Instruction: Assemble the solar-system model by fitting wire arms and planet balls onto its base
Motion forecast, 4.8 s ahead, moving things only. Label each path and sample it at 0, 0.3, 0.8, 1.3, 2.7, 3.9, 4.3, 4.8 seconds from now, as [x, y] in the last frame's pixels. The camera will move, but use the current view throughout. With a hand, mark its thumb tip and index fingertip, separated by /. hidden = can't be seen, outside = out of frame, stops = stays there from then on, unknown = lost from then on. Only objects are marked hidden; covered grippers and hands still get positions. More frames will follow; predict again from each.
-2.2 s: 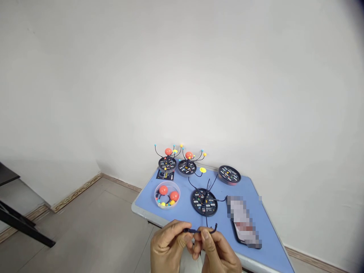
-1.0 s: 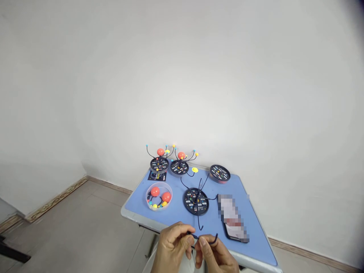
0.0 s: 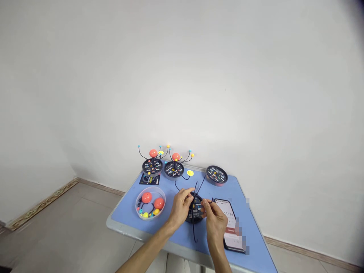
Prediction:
short curved black wire arm: hidden hidden hidden hidden hidden [155, 199] [157, 212] [160, 214]
left hand: [193, 196]/[197, 190] [194, 196]/[200, 194] [194, 196]/[200, 198] [192, 199]/[197, 202] [135, 200]/[142, 200] [137, 200]/[145, 196] [142, 201]/[145, 203] [140, 200]/[145, 200]
right hand: [204, 198]/[202, 202] [203, 199]/[200, 202] [202, 200]/[199, 205] [201, 203]/[197, 208] [167, 230]/[163, 230] [156, 196]/[155, 203] [159, 206]/[158, 215] [163, 209]/[161, 216]

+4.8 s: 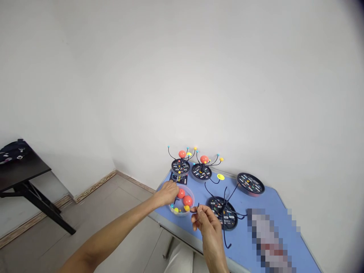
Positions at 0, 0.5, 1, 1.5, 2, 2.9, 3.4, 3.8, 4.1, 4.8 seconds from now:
short curved black wire arm: [195, 210] [194, 207] [188, 209] [182, 214] [190, 216] [198, 220] [211, 227] [221, 231] [227, 232] [229, 240]
small black arm connector: hidden hidden [178, 206] [171, 215] [176, 216] [181, 220] [193, 226] [203, 226] [209, 226] [211, 232]
left hand: [171, 195]/[175, 196] [172, 197]/[176, 199] [175, 208]/[179, 206] [171, 215]/[173, 212] [175, 218]/[178, 211] [180, 224]/[182, 216] [193, 227]/[196, 222] [202, 228]/[206, 221] [207, 227]/[210, 219] [209, 231]/[212, 229]
right hand: [198, 205]/[195, 212] [196, 205]/[193, 211] [189, 207]/[187, 212] [190, 217]/[186, 215] [193, 218]/[190, 214] [197, 221]/[194, 219] [210, 228]/[205, 225] [221, 232]/[216, 227] [228, 234]/[221, 229] [233, 243]/[227, 239]

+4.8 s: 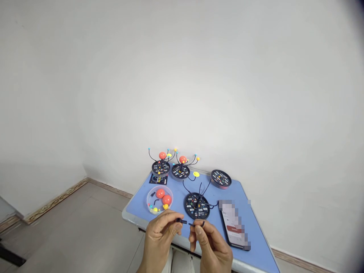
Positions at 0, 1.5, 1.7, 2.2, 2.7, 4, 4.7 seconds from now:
short curved black wire arm: [197, 225] [192, 227] [189, 229] [189, 222] [184, 206] [195, 195] [194, 199]
small black arm connector: [183, 221] [183, 226] [182, 226] [188, 215] [190, 207] [200, 195] [199, 198]
left hand: [181, 221]/[184, 218] [180, 225]/[185, 219] [180, 222]/[184, 220] [185, 222]/[188, 214] [187, 206]/[190, 203] [202, 194]/[200, 195] [200, 196]/[197, 197]
right hand: [199, 226]/[195, 225] [191, 225]/[187, 228] [187, 228]/[184, 232] [189, 226]/[185, 222] [191, 220]/[191, 208] [206, 196]/[200, 200] [206, 198]/[202, 204]

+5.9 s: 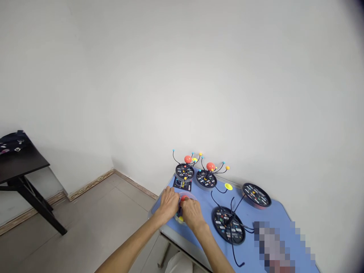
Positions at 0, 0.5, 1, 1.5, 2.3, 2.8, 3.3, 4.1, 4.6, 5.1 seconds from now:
shortest curved black wire arm: [187, 207] [193, 206] [203, 220] [201, 227] [199, 229] [200, 235] [208, 235] [213, 239] stops
small black arm connector: hidden hidden [188, 197] [191, 216] [191, 225] [192, 227] [192, 231] [198, 237] [201, 241] [201, 240]
left hand: [174, 198]/[178, 200] [175, 198]/[179, 200] [187, 198]/[189, 201] [191, 216]/[192, 218] [193, 229]/[196, 223] [195, 231]/[199, 227] [194, 235]/[199, 228] [197, 240]/[202, 232] [200, 242]/[204, 240] [201, 242]/[205, 240]
right hand: [182, 206]/[182, 207] [195, 207]/[190, 209] [203, 220]/[201, 223] [201, 224]/[198, 228] [200, 230]/[197, 230] [201, 235]/[197, 238] [208, 235]/[205, 235] [214, 238]/[210, 242] [215, 241]/[207, 239] [216, 239]/[207, 240]

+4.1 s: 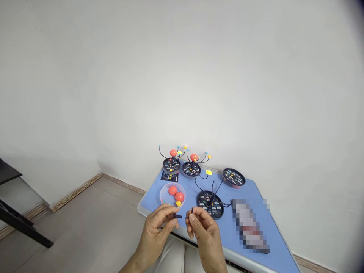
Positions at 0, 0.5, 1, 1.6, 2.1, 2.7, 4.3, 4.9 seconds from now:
shortest curved black wire arm: [189, 215] [191, 215] [192, 214] [195, 216] [194, 217] [191, 222] [220, 210] [219, 193]
small black arm connector: [178, 216] [179, 217] [180, 217] [183, 218] [185, 219] [184, 224] [215, 212] [217, 194]
left hand: [177, 218]/[181, 211] [178, 219]/[182, 216] [180, 219]/[183, 216] [181, 219]/[185, 216] [183, 221]/[186, 218] [183, 225]/[188, 224] [214, 215]/[218, 214] [216, 195]/[221, 194]
right hand: [190, 213]/[188, 218] [190, 216]/[186, 216] [192, 214]/[187, 217] [195, 216]/[190, 218] [193, 217]/[189, 220] [191, 220]/[187, 223] [219, 212]/[216, 203] [225, 191]/[217, 194]

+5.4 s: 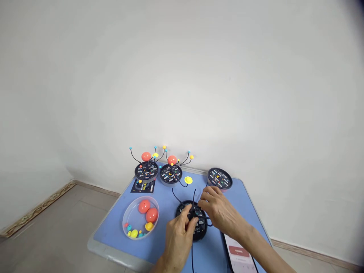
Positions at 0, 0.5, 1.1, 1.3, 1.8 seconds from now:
right hand: [203, 204]/[203, 213] [201, 204]/[202, 213] [196, 205]/[197, 213] [197, 207]/[198, 214] [205, 201]/[201, 205]

